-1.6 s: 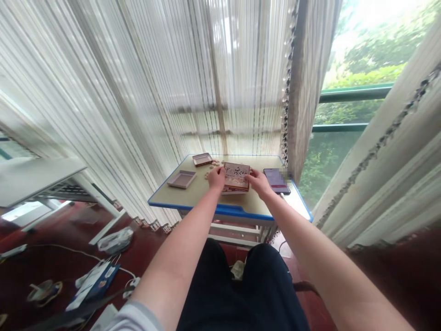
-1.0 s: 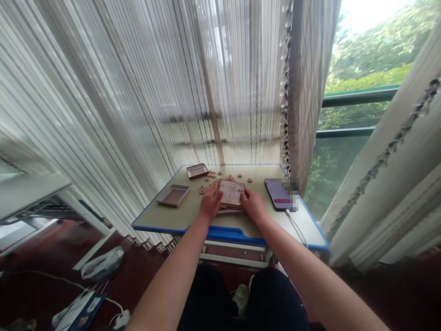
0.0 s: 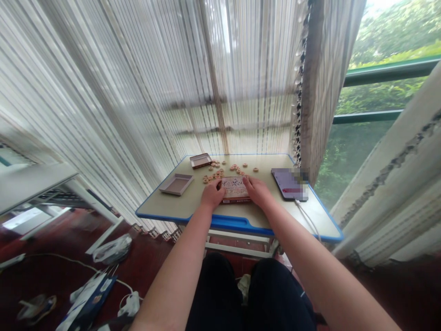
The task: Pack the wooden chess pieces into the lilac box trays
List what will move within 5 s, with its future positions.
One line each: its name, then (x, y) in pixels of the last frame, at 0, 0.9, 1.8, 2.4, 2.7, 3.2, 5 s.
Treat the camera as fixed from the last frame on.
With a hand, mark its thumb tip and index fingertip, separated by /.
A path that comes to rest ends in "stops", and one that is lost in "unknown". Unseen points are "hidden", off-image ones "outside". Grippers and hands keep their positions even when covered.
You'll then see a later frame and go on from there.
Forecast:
printed chess box lid: (235, 188) (235, 195) (235, 195) (235, 195) (234, 195) (234, 193) (272, 152)
left hand: (222, 188)/(224, 180) (225, 187)/(224, 181) (213, 187)/(212, 183) (213, 188)/(216, 183) (219, 184)/(218, 186) (225, 185)/(223, 185) (264, 151)/(263, 150)
right hand: (244, 178)/(242, 178) (245, 187)/(242, 183) (252, 178)/(249, 175) (256, 185)/(251, 182) (251, 185)/(252, 185) (246, 188)/(248, 189) unknown

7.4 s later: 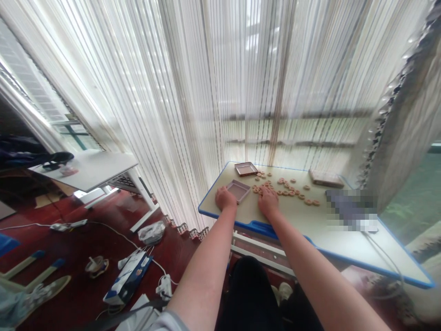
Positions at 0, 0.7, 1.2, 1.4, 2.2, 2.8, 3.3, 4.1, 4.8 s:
lilac box tray: (237, 191) (245, 196) (274, 214) (287, 219) (299, 211) stops
left hand: (226, 192)/(226, 187) (231, 192)/(233, 186) (262, 204)/(265, 203) (274, 207)/(273, 210) (290, 189)/(288, 188) (290, 199)/(287, 200) (273, 183)/(270, 183) (263, 180)/(265, 179) (265, 179)/(267, 178)
right hand: (262, 195)/(259, 188) (259, 196)/(255, 186) (291, 212)/(286, 204) (304, 223)/(298, 213) (303, 187)/(298, 183) (313, 188)/(308, 185) (301, 190)/(298, 189) (294, 183)/(293, 181) (286, 178)/(285, 180)

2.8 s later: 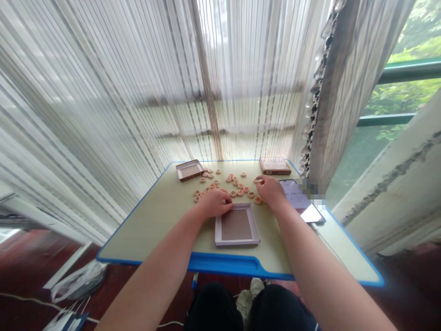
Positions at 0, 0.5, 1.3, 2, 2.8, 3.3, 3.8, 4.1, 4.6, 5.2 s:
round wooden chess piece: hidden hidden hidden hidden (236, 187) (228, 207) (232, 206) (228, 205) stops
left hand: (233, 205)/(231, 207) (216, 186)/(214, 185) (205, 183)/(209, 180) (207, 182)/(210, 180) (217, 203)/(216, 206) (222, 204)/(218, 207) (221, 198)/(220, 201) (218, 194)/(220, 196) (219, 197)/(219, 198) (220, 197)/(217, 200)
right hand: (260, 183)/(256, 179) (248, 188)/(246, 186) (239, 181)/(240, 178) (232, 176)/(233, 177) (234, 188)/(235, 187) (229, 211)/(228, 208) (233, 211)/(232, 208) (230, 208)/(228, 206) (228, 206)/(226, 204) (226, 204)/(229, 201)

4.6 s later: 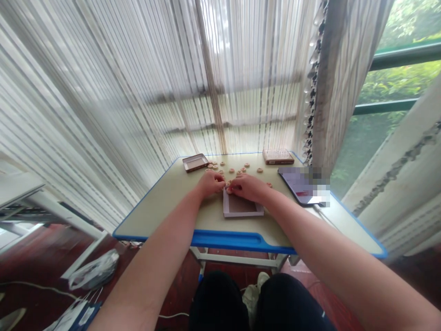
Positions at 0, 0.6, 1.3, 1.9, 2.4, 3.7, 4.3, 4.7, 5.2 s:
round wooden chess piece: hidden hidden hidden (253, 175) (229, 188) stops
left hand: (223, 182)/(223, 185) (224, 183)/(222, 186) (223, 177)/(222, 180) (223, 177)/(220, 181) (222, 177)/(221, 180) (216, 175)/(218, 172) (218, 175)/(217, 169) (227, 172)/(224, 162) (231, 174)/(229, 165)
right hand: (232, 189)/(230, 189) (230, 187)/(232, 185) (253, 175)/(250, 174) (252, 175)/(253, 173) (229, 189)/(228, 186) (243, 175)/(241, 176) (244, 176)/(240, 177) (236, 177)/(233, 170) (232, 177)/(232, 174)

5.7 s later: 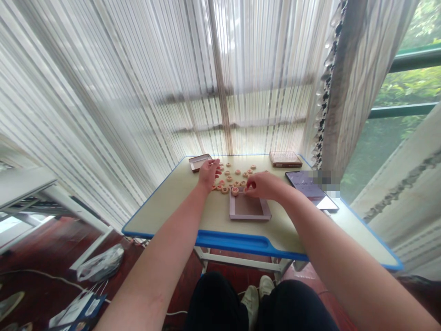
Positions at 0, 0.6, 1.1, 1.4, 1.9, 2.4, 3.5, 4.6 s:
round wooden chess piece: (246, 188) (241, 200) (235, 199) stops
left hand: (219, 159)/(219, 161) (233, 176)/(228, 180) (235, 176)/(229, 180) (235, 176)/(228, 180) (233, 175)/(228, 180) (214, 160)/(220, 171) (224, 180)/(226, 174) (237, 172)/(237, 176)
right hand: (248, 190)/(250, 189) (244, 201)/(243, 199) (237, 199)/(239, 198) (237, 199)/(239, 197) (236, 191)/(235, 191) (244, 184)/(241, 182) (248, 184)/(241, 183) unknown

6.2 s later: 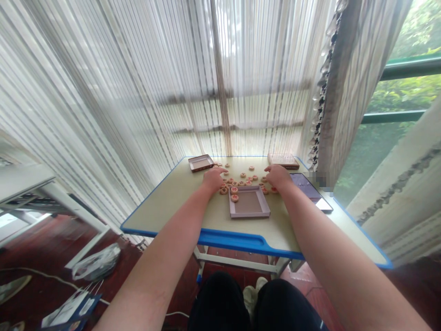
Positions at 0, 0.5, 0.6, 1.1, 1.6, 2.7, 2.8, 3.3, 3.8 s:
round wooden chess piece: hidden hidden hidden hidden hidden (236, 173) (240, 171) (245, 195) (240, 189)
left hand: (221, 177)/(228, 172) (217, 171)/(220, 164) (213, 171)/(217, 164) (217, 177)/(217, 176) (223, 181)/(220, 182) (236, 172)/(235, 170) (231, 169)/(229, 166) (230, 178)/(228, 179) (227, 175)/(226, 172)
right hand: (267, 175)/(262, 170) (263, 176)/(255, 173) (260, 176)/(253, 174) (262, 178)/(265, 179) (262, 174)/(260, 171) (239, 175)/(239, 173) (241, 175)/(242, 172) (246, 197)/(248, 196) (238, 194)/(234, 190)

